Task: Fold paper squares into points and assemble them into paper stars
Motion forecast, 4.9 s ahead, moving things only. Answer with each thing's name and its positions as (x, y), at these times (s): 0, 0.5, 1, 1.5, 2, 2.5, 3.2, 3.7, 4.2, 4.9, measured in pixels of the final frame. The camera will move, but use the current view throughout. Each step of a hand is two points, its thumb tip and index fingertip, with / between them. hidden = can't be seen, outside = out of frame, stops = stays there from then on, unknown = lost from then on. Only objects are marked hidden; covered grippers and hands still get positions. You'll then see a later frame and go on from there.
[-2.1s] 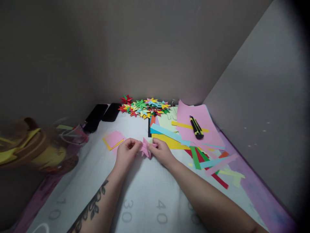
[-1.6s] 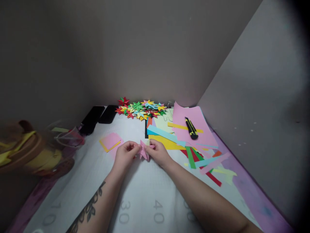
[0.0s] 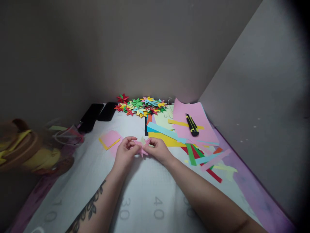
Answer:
pink and pale green paper star: (142, 147) (141, 150) (142, 145) (143, 146) (143, 148) (148, 155) (143, 146) (144, 144) (145, 143) (135, 131)
left hand: (140, 145)/(136, 139) (141, 145)/(134, 139) (143, 144)/(136, 138) (142, 149)/(137, 140) (142, 150)/(137, 141) (145, 156)/(143, 147) (140, 148)/(135, 141) (144, 154)/(139, 138) (145, 153)/(140, 139) (104, 137)/(100, 132)
right hand: (143, 147)/(145, 149) (144, 147)/(145, 143) (143, 145)/(146, 139) (146, 145)/(148, 137) (144, 146)/(147, 137) (147, 140)/(152, 134) (150, 135)/(151, 133) (146, 142)/(148, 144) (146, 141)/(148, 145) (134, 130)/(136, 129)

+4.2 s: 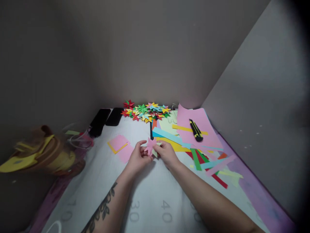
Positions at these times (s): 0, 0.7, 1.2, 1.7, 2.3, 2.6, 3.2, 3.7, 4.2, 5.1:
pink and pale green paper star: (151, 147) (140, 135) (139, 135) (138, 134) (141, 134) stops
pink paper square: (125, 153) (125, 153) (125, 153) (125, 153) (122, 154) (122, 152) (146, 157) (143, 153) (143, 153) (148, 154)
pink paper square: hidden hidden hidden hidden hidden hidden (146, 156) (143, 153) (145, 150) (133, 147)
left hand: (152, 156)/(147, 143) (114, 141)/(110, 136) (115, 142)/(113, 137) (123, 148)/(125, 145) (118, 144)/(120, 142) (119, 144)/(120, 142) (143, 158)/(145, 155) (139, 155)/(140, 153) (138, 154)/(140, 153) (127, 145)/(125, 142)
right hand: (152, 145)/(154, 149) (140, 133)/(141, 133) (139, 136)/(137, 136) (138, 141)/(135, 137) (125, 160)/(124, 147) (131, 150)/(129, 143) (156, 153)/(151, 149) (152, 161)/(147, 149) (153, 161)/(148, 151) (155, 153)/(157, 158)

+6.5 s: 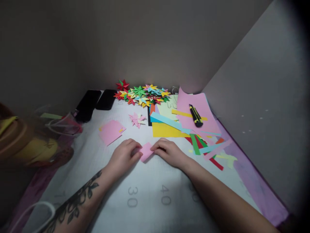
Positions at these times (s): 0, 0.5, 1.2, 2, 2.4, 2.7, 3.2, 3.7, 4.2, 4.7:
left hand: (139, 151)/(141, 149) (146, 167)/(150, 155) (144, 170)/(148, 155) (145, 170)/(147, 155) (145, 169)/(146, 155) (145, 170)/(146, 154) (144, 170)/(146, 154) (144, 171)/(146, 154) (142, 173)/(144, 156) (140, 168)/(140, 160)
right hand: (155, 150)/(152, 151) (153, 146)/(150, 144) (152, 144)/(151, 141) (152, 144)/(151, 141) (151, 144)/(151, 141) (152, 144)/(152, 141) (152, 144)/(153, 140) (152, 144)/(152, 140) (152, 158)/(146, 153) (151, 151)/(150, 139)

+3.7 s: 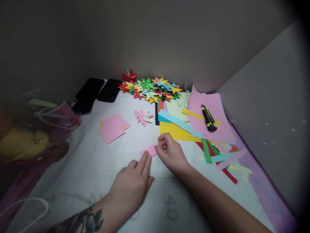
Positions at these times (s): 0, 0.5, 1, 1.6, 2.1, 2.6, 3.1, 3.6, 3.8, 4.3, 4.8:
pink paper square: (148, 151) (148, 150) (150, 152) (152, 153) (151, 161) (148, 153) (152, 152) (151, 151) stops
left hand: (148, 176)/(150, 157) (145, 178)/(148, 158) (144, 172)/(143, 162) (142, 163)/(144, 157) (144, 157)/(141, 145) (139, 155)/(137, 151) (143, 167)/(153, 164) (143, 173)/(153, 166) (142, 174)/(153, 166) (142, 175)/(155, 161) (143, 175)/(154, 163)
right hand: (158, 146)/(159, 141) (158, 162)/(152, 156) (158, 153)/(157, 140) (159, 154)/(154, 141) (161, 167)/(157, 172) (156, 167)/(151, 170) (165, 157)/(160, 162) (160, 152)/(160, 157) (159, 150)/(160, 155) (158, 150)/(158, 153) (157, 152)/(162, 150)

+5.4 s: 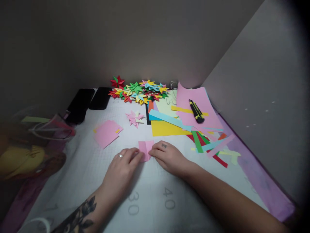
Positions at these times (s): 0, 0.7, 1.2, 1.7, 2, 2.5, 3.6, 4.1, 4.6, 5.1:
left hand: (132, 164)/(143, 155) (141, 162)/(145, 161) (142, 168)/(151, 161) (144, 170)/(151, 163) (142, 171)/(151, 163) (141, 170)/(150, 164) (139, 157)/(138, 160) (139, 155)/(138, 160) (133, 154)/(135, 154) (134, 155)/(135, 155)
right hand: (155, 154)/(148, 155) (157, 160)/(147, 163) (149, 152)/(148, 154) (149, 152)/(149, 154) (149, 152)/(149, 153) (156, 148)/(152, 147) (155, 161)/(145, 163) (153, 162)/(146, 165) (149, 163)/(137, 161) (156, 158)/(146, 159)

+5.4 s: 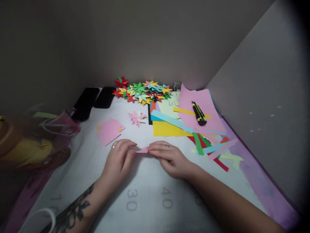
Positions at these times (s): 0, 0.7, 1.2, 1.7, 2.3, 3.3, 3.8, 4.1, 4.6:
pink paper square: (142, 151) (143, 160) (148, 155) (143, 147) (147, 150) stops
left hand: (134, 151)/(136, 148) (141, 156)/(139, 152) (141, 156)/(138, 152) (136, 152)/(135, 149) (138, 167)/(147, 163) (137, 172)/(150, 165) (141, 170)/(152, 160) (143, 169)/(151, 161) (141, 170)/(150, 161)
right hand: (161, 157)/(147, 155) (149, 163)/(148, 154) (151, 154)/(149, 144) (148, 154)/(143, 154) (154, 154)/(152, 156) (151, 146)/(152, 149) stops

